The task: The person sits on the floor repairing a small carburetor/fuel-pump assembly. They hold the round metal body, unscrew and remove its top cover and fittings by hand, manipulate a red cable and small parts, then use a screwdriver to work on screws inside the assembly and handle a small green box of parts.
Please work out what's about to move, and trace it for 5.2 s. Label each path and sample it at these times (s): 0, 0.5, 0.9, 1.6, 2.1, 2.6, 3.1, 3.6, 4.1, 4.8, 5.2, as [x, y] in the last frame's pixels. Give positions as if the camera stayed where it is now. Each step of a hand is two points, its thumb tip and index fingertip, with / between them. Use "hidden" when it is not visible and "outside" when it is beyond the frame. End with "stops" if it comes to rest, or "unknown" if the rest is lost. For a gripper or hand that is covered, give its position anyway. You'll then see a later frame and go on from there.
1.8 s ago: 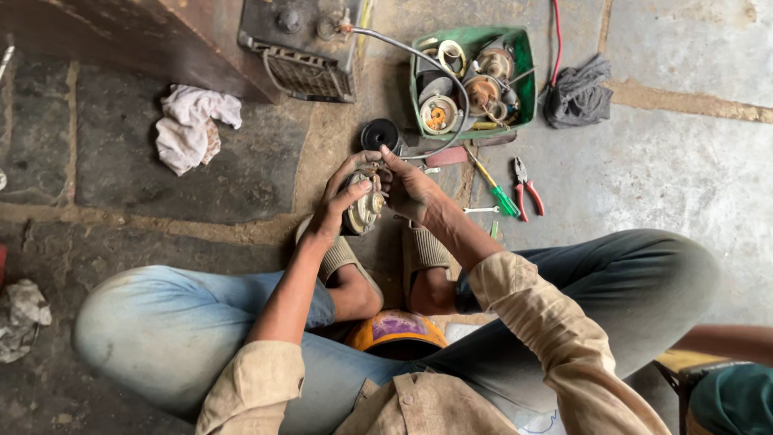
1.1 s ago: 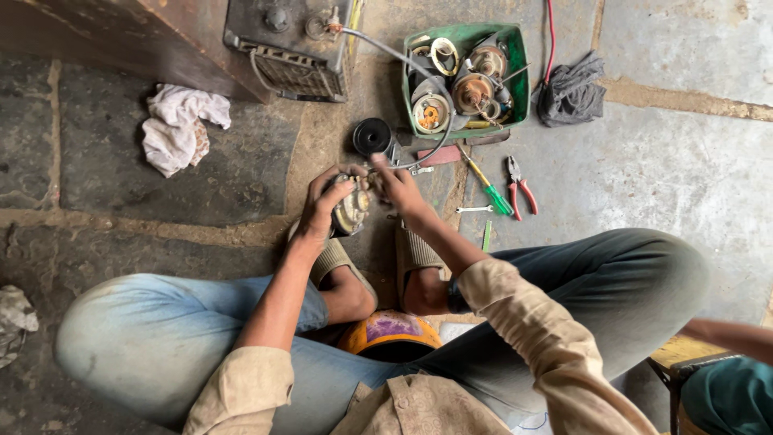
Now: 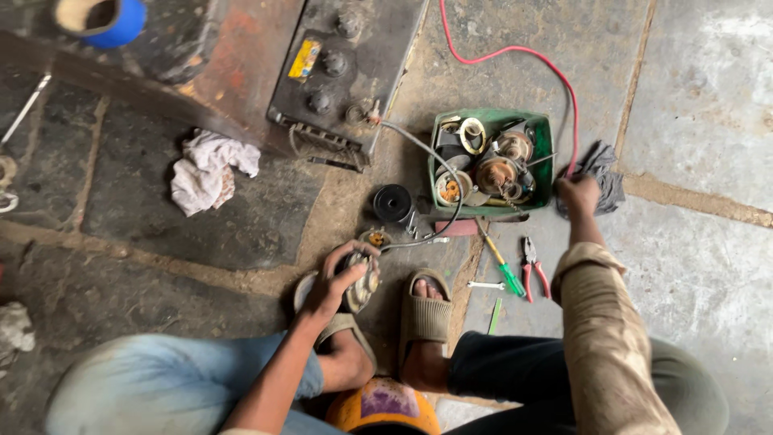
round metal and black horn assembly: [360, 280] [378, 267] [383, 266] [374, 267] [375, 269] [375, 266] [372, 266] [374, 273] [364, 266] [355, 263] [354, 262]
red cable: [543, 58] [532, 100] [548, 210] [553, 209] [556, 210] [557, 203] [531, 196] [517, 195] [519, 198] [522, 216] [519, 217]
green and yellow screwdriver: [501, 262] [501, 262] [501, 262] [501, 262] [501, 262] [501, 262] [497, 253] [494, 247] [461, 286] [441, 296] [440, 296]
left hand: [362, 268]/[373, 258] [384, 252]/[395, 243] [386, 245]/[396, 237] [382, 248]/[393, 240] [380, 242]/[393, 240] [378, 239]/[389, 238] [374, 241]/[384, 243] [379, 245]/[387, 248] [366, 240]/[377, 242] [361, 235]/[372, 239] [361, 235]/[371, 235]
right hand: [561, 171]/[568, 174] [554, 156]/[544, 159] [412, 235]/[415, 232] [397, 243]/[403, 238] [396, 242]/[400, 240] [392, 244]/[395, 241] [450, 234]/[454, 221] [489, 252]/[504, 246] [473, 294]/[480, 275] [457, 306]/[461, 283] [458, 309]/[459, 283]

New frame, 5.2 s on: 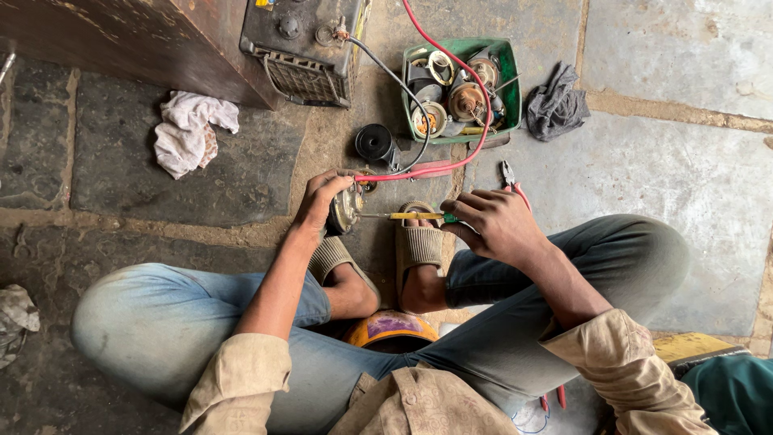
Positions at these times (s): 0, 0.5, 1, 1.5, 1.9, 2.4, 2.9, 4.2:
round metal and black horn assembly: [344, 207] [343, 208] [339, 205] [339, 209] [339, 209] [349, 216] [342, 209] [329, 204]
red cable: [486, 94] [485, 95] [485, 95] [482, 92] [483, 93] [483, 94] [492, 83] [513, 67]
green and yellow screwdriver: [429, 216] [427, 219] [418, 228] [418, 233] [429, 223] [399, 161] [407, 181] [405, 209]
left hand: [348, 178]/[358, 180] [348, 181]/[357, 183] [344, 180]/[354, 178] [346, 184]/[356, 182] [348, 183]/[355, 187] [362, 186]/[370, 194] [348, 179]/[361, 183] [323, 172]/[341, 176]
right hand: [447, 229]/[446, 206] [446, 231]/[443, 205] [439, 232]/[445, 211] [438, 242]/[447, 226] [446, 244]/[454, 226] [398, 188]/[409, 175] [411, 204]/[427, 190] [423, 217]/[424, 203]

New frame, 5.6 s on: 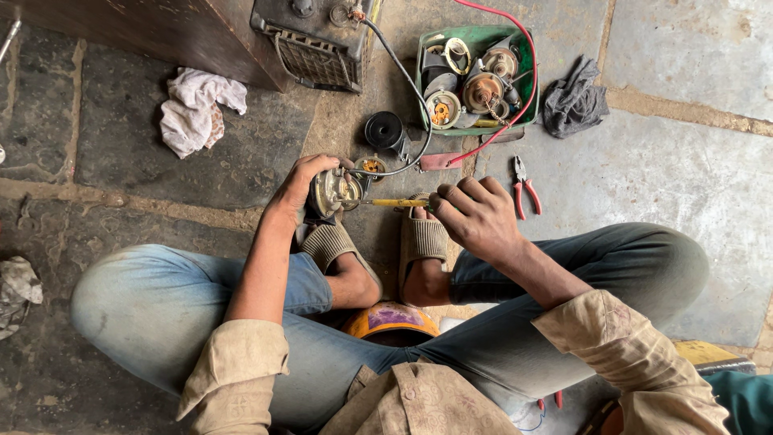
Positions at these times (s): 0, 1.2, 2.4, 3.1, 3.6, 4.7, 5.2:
round metal and black horn assembly: [335, 192] [336, 196] [334, 193] [336, 197] [336, 198] [339, 201] [347, 205]
green and yellow screwdriver: [413, 203] [406, 219] [410, 205] [416, 204] [415, 207] [470, 169] [470, 159]
left hand: [332, 159]/[349, 165] [338, 169]/[354, 174] [334, 160]/[350, 167] [343, 160]/[354, 173] [341, 167]/[353, 176] [350, 172]/[359, 175] [364, 176]/[365, 188]
right hand: [435, 210]/[435, 199] [420, 224]/[421, 219] [422, 221]/[425, 199] [432, 219]/[435, 201] [431, 221]/[427, 201] [449, 168]/[451, 183] [450, 142]/[451, 148]

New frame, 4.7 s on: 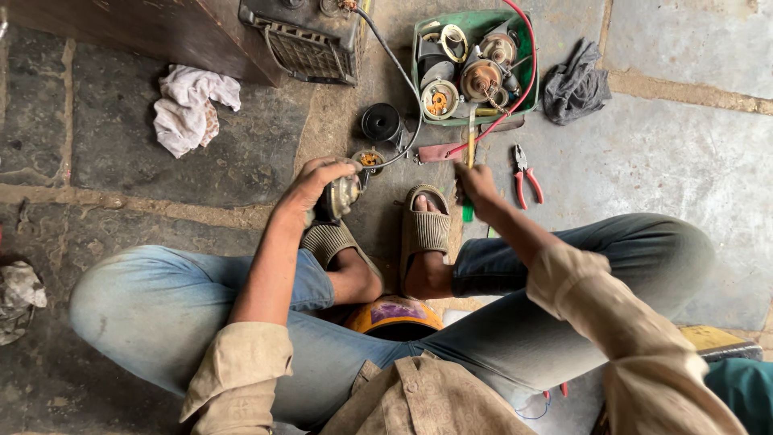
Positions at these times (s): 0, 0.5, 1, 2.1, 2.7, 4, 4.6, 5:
red cable: [534, 54] [534, 48] [525, 49] [538, 71] [532, 68] [527, 67] [547, 64] [547, 64]
green and yellow screwdriver: [470, 160] [470, 149] [464, 137] [415, 162] [409, 164] [417, 163] [414, 224] [408, 239]
left hand: [348, 166]/[357, 169] [362, 170]/[364, 182] [364, 171]/[366, 176] [363, 164]/[374, 172] [365, 165]/[372, 174] [363, 164]/[369, 176] [348, 163]/[357, 174] [350, 169]/[357, 175]
right hand: [449, 159]/[451, 174] [449, 132]/[450, 138] [453, 119]/[449, 118] [389, 157]/[392, 158] [383, 164]/[390, 168] [398, 161]/[397, 162] [427, 254]/[426, 227] [421, 263]/[419, 235]

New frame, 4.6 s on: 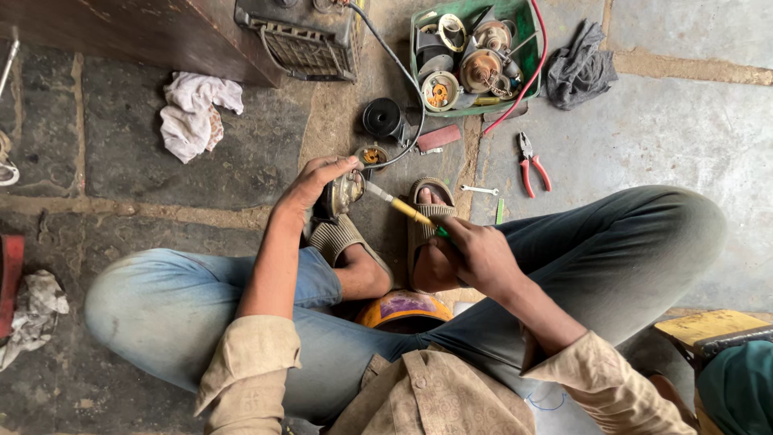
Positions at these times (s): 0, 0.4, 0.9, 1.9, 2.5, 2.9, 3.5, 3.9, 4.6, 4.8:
green and yellow screwdriver: [420, 217] [414, 232] [414, 233] [413, 234] [419, 224] [417, 228] [419, 223] [437, 195] [542, 99] [533, 77]
left hand: [352, 160]/[361, 171] [354, 166]/[361, 172] [356, 168]/[362, 176] [359, 170]/[362, 180] [364, 167]/[366, 180] [357, 168]/[363, 178] [361, 168]/[368, 175] [354, 168]/[363, 174] [357, 181]/[364, 183] [361, 175]/[366, 181]
right hand: [434, 246]/[432, 220] [428, 256]/[425, 228] [428, 251]/[426, 232] [431, 244]/[428, 238] [445, 250]/[436, 219] [432, 254]/[433, 216] [449, 246]/[434, 214] [451, 216]/[455, 193] [525, 83]/[525, 87] [523, 52]/[519, 55]

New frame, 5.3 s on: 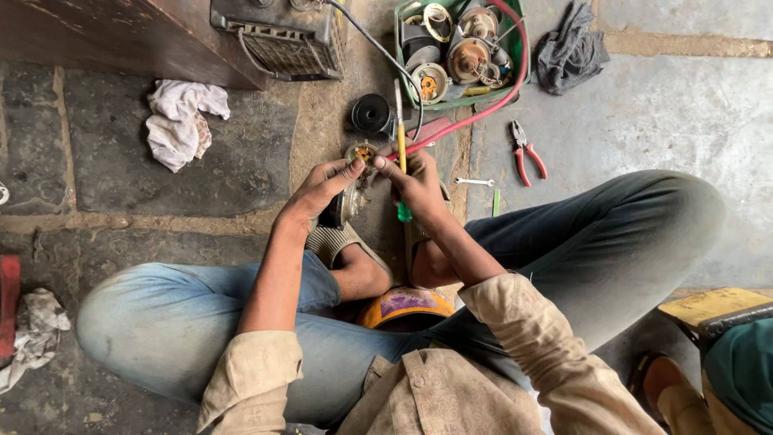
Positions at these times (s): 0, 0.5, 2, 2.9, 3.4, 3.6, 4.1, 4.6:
round metal and black horn assembly: [342, 202] [346, 199] [348, 200] [340, 185] [340, 177] [317, 149] [306, 143] [288, 164]
red cable: [525, 54] [517, 54] [512, 57] [496, 74] [490, 71] stops
green and yellow screwdriver: [402, 162] [404, 160] [405, 158] [442, 144] [439, 153] stops
left hand: [360, 163]/[369, 174] [360, 160]/[371, 169] [361, 158]/[372, 169] [304, 136]/[342, 152] [294, 143]/[338, 146] [266, 126]/[301, 123] [255, 131]/[284, 122] [236, 127]/[292, 120]
right hand: [376, 161]/[378, 162] [373, 161]/[376, 167] [375, 161]/[383, 170] [430, 137]/[421, 146] [418, 148]/[416, 158] stops

